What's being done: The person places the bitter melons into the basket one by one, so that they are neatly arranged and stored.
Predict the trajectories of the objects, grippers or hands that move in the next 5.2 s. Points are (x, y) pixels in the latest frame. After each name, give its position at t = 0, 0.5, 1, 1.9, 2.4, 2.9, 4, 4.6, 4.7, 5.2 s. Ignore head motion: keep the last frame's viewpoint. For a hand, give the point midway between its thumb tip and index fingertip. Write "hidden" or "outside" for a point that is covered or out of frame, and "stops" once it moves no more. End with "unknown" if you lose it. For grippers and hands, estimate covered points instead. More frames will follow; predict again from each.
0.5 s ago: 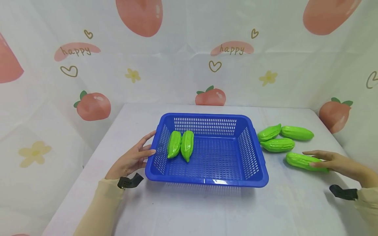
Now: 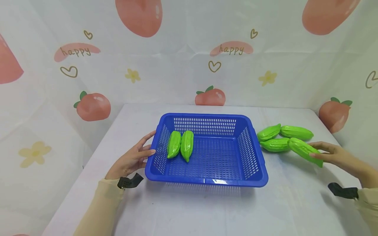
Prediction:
green bitter melon: (305, 151) (289, 136) (269, 124) (219, 123) (208, 131) (203, 140) (200, 144) stops
right hand: (310, 152) (296, 137) (273, 126) (219, 115) (206, 122) (200, 132) (198, 135) stops

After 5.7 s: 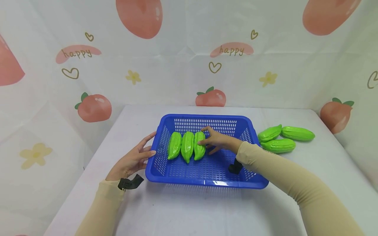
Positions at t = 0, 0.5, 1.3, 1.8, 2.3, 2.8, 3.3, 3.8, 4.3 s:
right hand: (198, 137) (198, 137) (201, 132) (213, 117) (241, 106) (270, 109) (284, 122) (287, 134) (285, 142)

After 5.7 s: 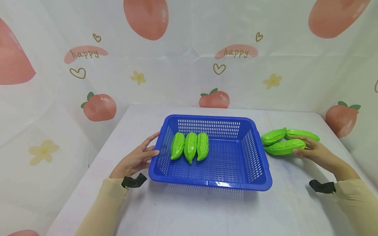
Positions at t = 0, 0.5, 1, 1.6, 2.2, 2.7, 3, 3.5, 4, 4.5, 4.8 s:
green bitter melon: (286, 147) (289, 134) (283, 113) (245, 110) (222, 127) (218, 140) (218, 146) (216, 147) stops
right hand: (293, 145) (299, 128) (295, 105) (252, 97) (223, 114) (216, 127) (214, 134) (213, 135) (212, 137) stops

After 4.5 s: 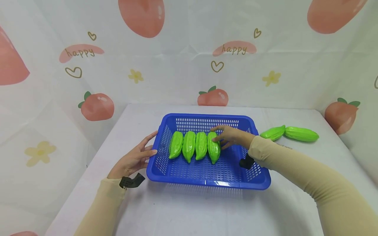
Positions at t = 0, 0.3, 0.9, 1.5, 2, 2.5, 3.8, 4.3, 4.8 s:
right hand: (210, 136) (210, 136) (210, 136) (210, 137) (210, 136) (210, 136) (262, 94) (285, 104) unknown

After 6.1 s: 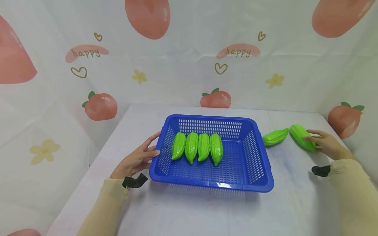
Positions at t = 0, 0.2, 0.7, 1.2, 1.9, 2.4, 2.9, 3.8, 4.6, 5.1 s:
green bitter melon: (303, 138) (303, 138) (301, 129) (292, 119) (279, 117) (265, 120) (253, 126) (237, 135) (232, 142) (230, 145)
right hand: (303, 134) (304, 135) (304, 126) (300, 114) (288, 112) (275, 113) (261, 119) (239, 127) (232, 134) (227, 136)

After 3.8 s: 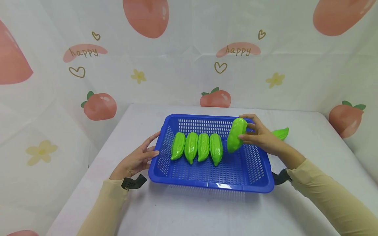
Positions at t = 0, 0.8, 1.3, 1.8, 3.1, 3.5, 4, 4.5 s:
green bitter melon: (237, 135) (232, 142) (229, 145) (228, 147) (229, 149) stops
right hand: (239, 127) (232, 133) (227, 136) (227, 137) (228, 141) (228, 142) (228, 145) (228, 146)

